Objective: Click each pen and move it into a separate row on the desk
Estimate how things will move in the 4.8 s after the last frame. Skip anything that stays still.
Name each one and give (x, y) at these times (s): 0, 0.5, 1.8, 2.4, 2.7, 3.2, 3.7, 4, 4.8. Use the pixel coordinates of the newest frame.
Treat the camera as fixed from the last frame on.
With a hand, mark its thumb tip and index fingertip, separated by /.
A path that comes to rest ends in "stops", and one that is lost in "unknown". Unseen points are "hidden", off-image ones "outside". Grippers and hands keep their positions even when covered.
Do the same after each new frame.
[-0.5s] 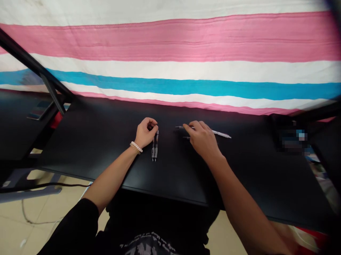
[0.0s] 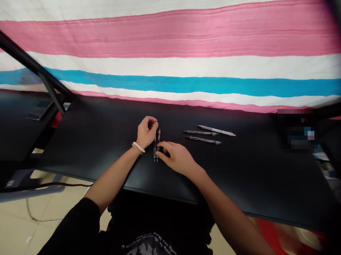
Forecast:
dark pen with gray grip: (158, 143) (164, 134) (162, 129) (163, 130) (162, 130) (163, 130) (163, 131) (163, 132) (154, 139)
left hand: (156, 123)/(156, 122) (161, 122)/(162, 120) (156, 118)/(154, 114) (155, 117)/(154, 116) (154, 117)/(154, 116) (154, 117)/(154, 116) (155, 117)/(155, 116) (155, 117)/(155, 117) (147, 117)/(152, 122)
right hand: (161, 149)/(160, 146) (164, 144)/(165, 141) (167, 138)/(167, 130) (169, 138)/(168, 132) (167, 139)/(167, 131) (168, 138)/(167, 131) (168, 138)/(167, 132) (168, 138)/(164, 135) (157, 149)/(156, 149)

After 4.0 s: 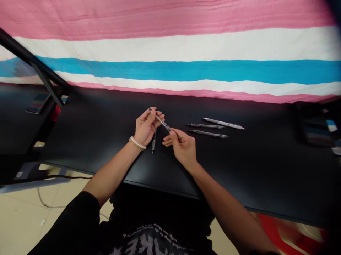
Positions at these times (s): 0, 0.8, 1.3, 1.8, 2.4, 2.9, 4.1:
dark pen with gray grip: (154, 139) (154, 139) (154, 139) (153, 139) (171, 127) (166, 124) (166, 124)
dark pen with gray grip: (165, 125) (155, 133) (207, 126) (209, 137) stops
left hand: (156, 109)/(156, 109) (147, 109)/(152, 114) (158, 117)/(155, 113) (157, 118)/(157, 114) (158, 111)/(158, 111) (156, 109)/(156, 110) (154, 108)/(155, 110)
right hand: (170, 131)/(166, 129) (158, 143)/(157, 143) (195, 123)/(192, 128) (163, 138)/(166, 135) (169, 133)/(167, 129) (171, 131)/(171, 126) (170, 131)/(170, 127)

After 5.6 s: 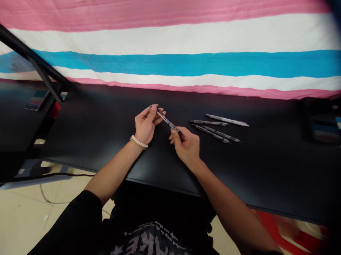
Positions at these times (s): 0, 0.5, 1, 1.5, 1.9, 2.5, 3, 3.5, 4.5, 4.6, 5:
dark pen with gray grip: (167, 122) (161, 125) (150, 126) (164, 127) (205, 120) (213, 121) (204, 116) (161, 139) stops
dark pen with gray grip: (211, 134) (211, 134) (211, 134) (211, 134) (211, 134) (211, 134) (195, 127) (169, 151) (174, 140) (177, 139) (179, 136)
dark pen with gray grip: (208, 123) (208, 123) (208, 123) (208, 123) (208, 123) (208, 123) (199, 121) (164, 146) (166, 143) stops
dark pen with gray grip: (222, 135) (222, 135) (222, 135) (222, 135) (222, 135) (222, 135) (196, 124) (166, 148) (169, 143) stops
white pen: (227, 120) (227, 120) (227, 120) (227, 120) (227, 120) (227, 120) (204, 111) (158, 136) (156, 141) stops
left hand: (157, 105)/(158, 106) (148, 102)/(153, 111) (139, 106)/(142, 109) (145, 100)/(171, 109) (168, 113)/(178, 114) (179, 124)/(175, 123) (167, 116)/(165, 117) (158, 112)/(157, 111) (170, 125)/(172, 119) stops
right hand: (171, 130)/(169, 131) (164, 135)/(166, 132) (175, 127)/(174, 129) (160, 140)/(161, 141) (193, 119)/(190, 122) (212, 125)/(237, 116) (197, 113)/(203, 108) (161, 135)/(156, 132) (172, 150)/(170, 149) (175, 151)/(171, 150) (180, 144)/(179, 142)

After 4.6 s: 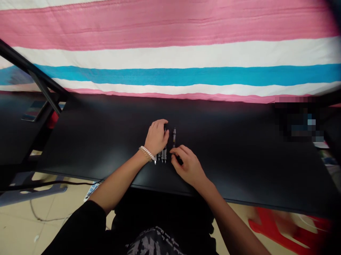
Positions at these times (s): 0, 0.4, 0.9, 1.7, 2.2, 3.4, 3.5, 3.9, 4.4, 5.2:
dark pen with gray grip: (174, 143) (176, 140) (168, 126) (172, 124) (171, 122) (171, 126) (172, 127) (173, 128) (171, 126) (170, 127)
left hand: (167, 130)/(169, 123) (169, 129)/(169, 123) (157, 113)/(159, 113) (155, 113)/(157, 114) (153, 112)/(155, 114) (152, 112)/(154, 114) (153, 113)/(155, 114) (155, 113)/(157, 114) stops
right hand: (173, 155)/(170, 154) (177, 148)/(176, 146) (174, 129)/(170, 129) (176, 128)/(171, 130) (174, 130)/(173, 126) (176, 133)/(175, 129) (176, 133)/(175, 129) (175, 132)/(173, 130) stops

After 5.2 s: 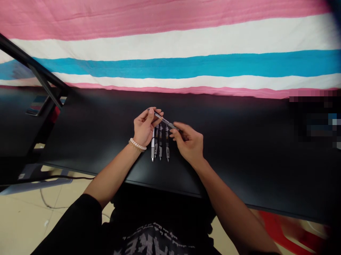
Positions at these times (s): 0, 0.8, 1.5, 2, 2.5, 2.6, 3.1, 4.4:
dark pen with gray grip: (167, 123) (162, 125) (197, 125) (197, 123) (213, 123) stops
dark pen with gray grip: (167, 143) (167, 143) (167, 143) (167, 143) (164, 141) (166, 141) (174, 132) (165, 123)
left hand: (154, 108)/(156, 109) (144, 105)/(158, 110) (153, 112)/(153, 114) (155, 115)/(155, 116) (156, 115)/(154, 117) (156, 115)/(154, 117) (157, 115)/(156, 116) (158, 111)/(159, 110)
right hand: (173, 129)/(171, 126) (167, 135)/(165, 133) (178, 127)/(183, 123) (198, 125)/(195, 121) (164, 146)/(163, 146) (163, 148)/(163, 149) (173, 141)/(169, 141) (172, 133)/(169, 127)

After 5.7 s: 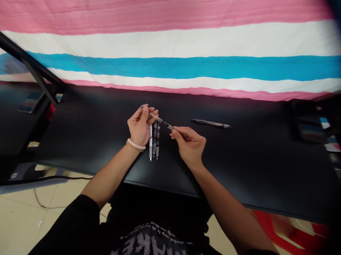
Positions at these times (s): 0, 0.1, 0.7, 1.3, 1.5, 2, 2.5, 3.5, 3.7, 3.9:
dark pen with gray grip: (162, 121) (162, 120) (162, 121) (161, 124) (160, 126) (153, 133) (212, 126) (210, 127) stops
left hand: (146, 105)/(147, 105) (143, 104)/(144, 105) (151, 107)/(152, 107) (152, 108)/(153, 108) (152, 107)/(154, 109) (143, 106)/(148, 114) (145, 106)/(159, 110) (143, 104)/(150, 113) stops
right hand: (173, 129)/(173, 127) (174, 130)/(175, 128) (169, 132)/(170, 127) (169, 133)/(167, 132) (165, 136)/(163, 139) (157, 144)/(158, 144) (200, 120)/(196, 125) (164, 141)/(165, 139) (156, 152)/(157, 152) (162, 149)/(161, 149)

